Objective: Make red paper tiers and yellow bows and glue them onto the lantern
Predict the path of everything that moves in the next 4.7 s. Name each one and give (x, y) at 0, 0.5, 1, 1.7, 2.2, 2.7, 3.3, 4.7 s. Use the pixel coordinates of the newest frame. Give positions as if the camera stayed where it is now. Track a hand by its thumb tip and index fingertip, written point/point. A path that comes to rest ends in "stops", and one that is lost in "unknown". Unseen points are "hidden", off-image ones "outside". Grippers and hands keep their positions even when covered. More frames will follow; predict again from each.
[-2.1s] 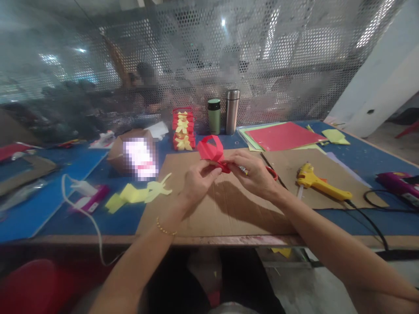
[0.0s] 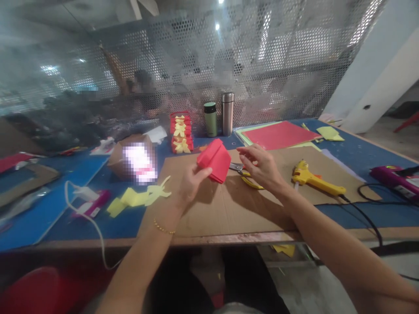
red folded paper lantern with handle: (215, 161) (220, 167) (218, 161) (214, 167) (214, 170) (216, 185) (218, 182) (227, 185)
right hand: (238, 156)/(232, 154) (234, 161)/(228, 161) (238, 157)/(231, 157) (235, 172)/(223, 160) (232, 180)/(222, 173) (233, 189)/(222, 195) (234, 186)/(225, 190) (232, 181)/(223, 177)

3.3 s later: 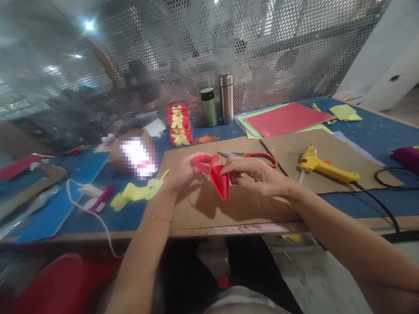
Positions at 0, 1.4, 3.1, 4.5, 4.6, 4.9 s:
red folded paper lantern with handle: (215, 174) (224, 177) (207, 157) (207, 159) stops
yellow hot glue gun: (323, 167) (323, 167) hidden (255, 158) (255, 158) (244, 163)
left hand: (211, 167)/(211, 160) (223, 179)/(219, 179) (211, 160)/(210, 159) (206, 161)/(206, 161) (206, 161)/(207, 161) (208, 162)/(205, 164)
right hand: (231, 178)/(220, 183) (230, 172)/(220, 169) unknown

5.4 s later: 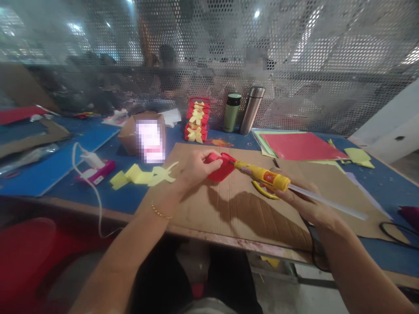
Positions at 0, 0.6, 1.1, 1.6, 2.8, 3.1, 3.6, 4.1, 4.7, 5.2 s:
red folded paper lantern with handle: (221, 167) (222, 163) (228, 162) (229, 165) (228, 166) (229, 166) (228, 169) (241, 178) (247, 160) (231, 163)
yellow hot glue gun: (267, 177) (336, 182) (328, 188) (335, 200) stops
left hand: (222, 162)/(219, 166) (219, 159)/(218, 162) (225, 163)/(226, 165) (227, 165)/(229, 165) (228, 167)/(233, 168) (227, 166)/(228, 166) (226, 167)/(228, 168) (238, 182)/(237, 186) (229, 173)/(235, 139) (229, 164)/(226, 152)
right hand: (270, 186)/(258, 188) (336, 196)/(333, 193) (308, 179)/(303, 173) (236, 171)/(235, 168) (237, 172)/(232, 168) (238, 171)/(233, 167) (236, 173)/(231, 173) (248, 159)/(231, 168) (267, 154)/(265, 147) (251, 163)/(250, 162)

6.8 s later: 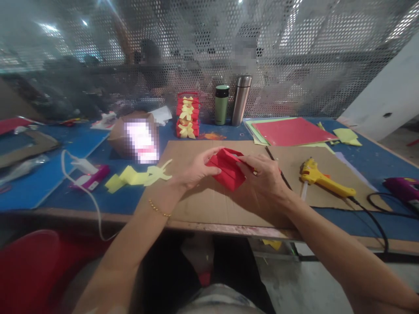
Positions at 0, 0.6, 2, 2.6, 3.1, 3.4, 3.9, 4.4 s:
left hand: (223, 173)/(229, 151) (226, 168)/(227, 157) (230, 171)/(234, 160) (231, 171)/(235, 161) (229, 172)/(234, 159) (229, 174)/(235, 162) (231, 169)/(234, 161) (227, 170)/(231, 158)
right hand: (238, 163)/(234, 168) (235, 162)/(232, 166) (233, 166)/(229, 174) (230, 175)/(221, 178) (233, 170)/(220, 165) (233, 171)/(222, 170) (231, 180)/(222, 161) (226, 180)/(221, 165)

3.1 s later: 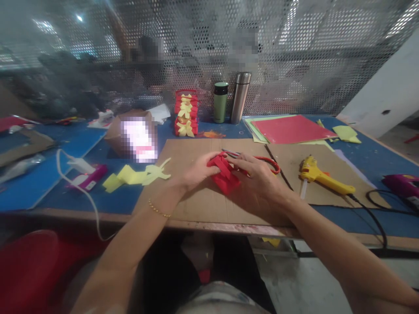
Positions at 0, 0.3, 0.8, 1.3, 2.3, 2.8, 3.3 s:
red folded paper lantern with handle: (224, 174) (224, 174) (224, 172) (220, 168) (214, 158) (224, 163) (230, 162)
left hand: (228, 170)/(233, 158) (228, 173)/(234, 160) (229, 167)/(232, 160) (226, 169)/(229, 156) (209, 142)/(209, 146) (219, 150)/(221, 149) (223, 157)/(226, 155)
right hand: (232, 169)/(219, 163) (232, 170)/(221, 168) (230, 178)/(221, 159) (225, 178)/(220, 164) (238, 163)/(230, 153) (238, 154)/(226, 156) (234, 161)/(232, 158)

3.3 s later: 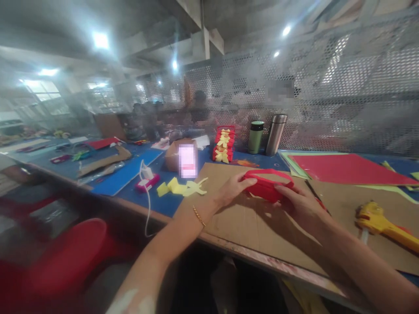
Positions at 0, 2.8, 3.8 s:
left hand: (259, 180)/(261, 180) (265, 186)/(262, 189) (263, 185)/(259, 189)
right hand: (270, 186)/(268, 184) (267, 184)/(264, 189) (266, 186)/(270, 196)

